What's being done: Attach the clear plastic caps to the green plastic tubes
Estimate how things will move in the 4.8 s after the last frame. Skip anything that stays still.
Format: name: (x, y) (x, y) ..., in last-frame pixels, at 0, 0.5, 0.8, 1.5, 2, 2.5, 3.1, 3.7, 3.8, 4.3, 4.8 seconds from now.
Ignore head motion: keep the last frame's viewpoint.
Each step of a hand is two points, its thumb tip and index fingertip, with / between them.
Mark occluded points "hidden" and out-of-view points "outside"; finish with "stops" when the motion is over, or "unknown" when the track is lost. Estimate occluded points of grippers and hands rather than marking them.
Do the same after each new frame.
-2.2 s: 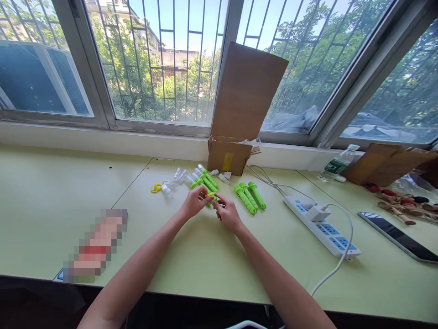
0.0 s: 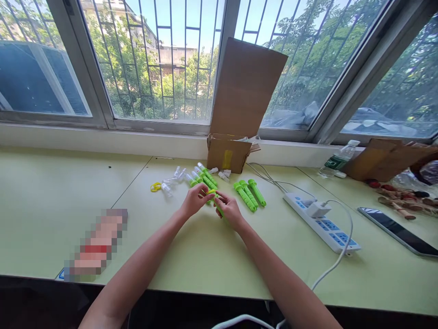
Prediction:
green plastic tube: (220, 206) (221, 208) (221, 209) (221, 209) (221, 209) (222, 210) (219, 209) (216, 201) (216, 201) (216, 201) (217, 197)
right hand: (215, 198)/(214, 190) (216, 198)/(214, 190) (216, 198)/(214, 190) (217, 198)/(214, 191) (218, 197)/(214, 190) (218, 197)/(213, 192) (211, 205)/(213, 193) (211, 203)/(211, 195) (211, 203)/(210, 196) (212, 202)/(211, 196) (214, 198)/(212, 202)

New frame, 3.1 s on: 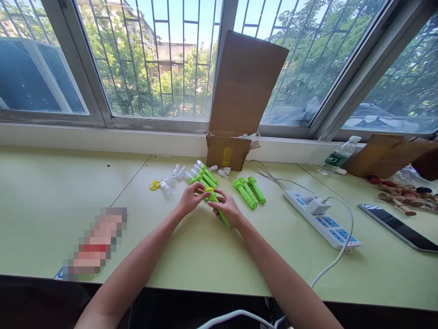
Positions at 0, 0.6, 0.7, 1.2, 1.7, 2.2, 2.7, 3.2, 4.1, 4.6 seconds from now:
green plastic tube: (218, 207) (215, 199) (216, 199) (215, 199) (216, 195) stops
right hand: (211, 203)/(212, 191) (211, 201)/(211, 192) (211, 200)/(210, 194) (211, 200)/(211, 194) (214, 196)/(211, 200) (212, 198)/(213, 203) (210, 199)/(211, 204) (211, 199)/(211, 201) (212, 200)/(214, 196) (213, 198)/(214, 196)

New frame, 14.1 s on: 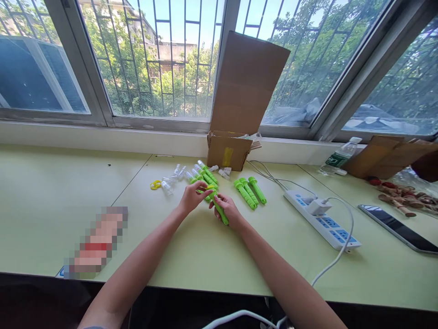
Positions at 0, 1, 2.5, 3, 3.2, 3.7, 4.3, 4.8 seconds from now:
green plastic tube: (220, 208) (220, 208) (217, 203) (216, 200) (215, 200) (218, 205) stops

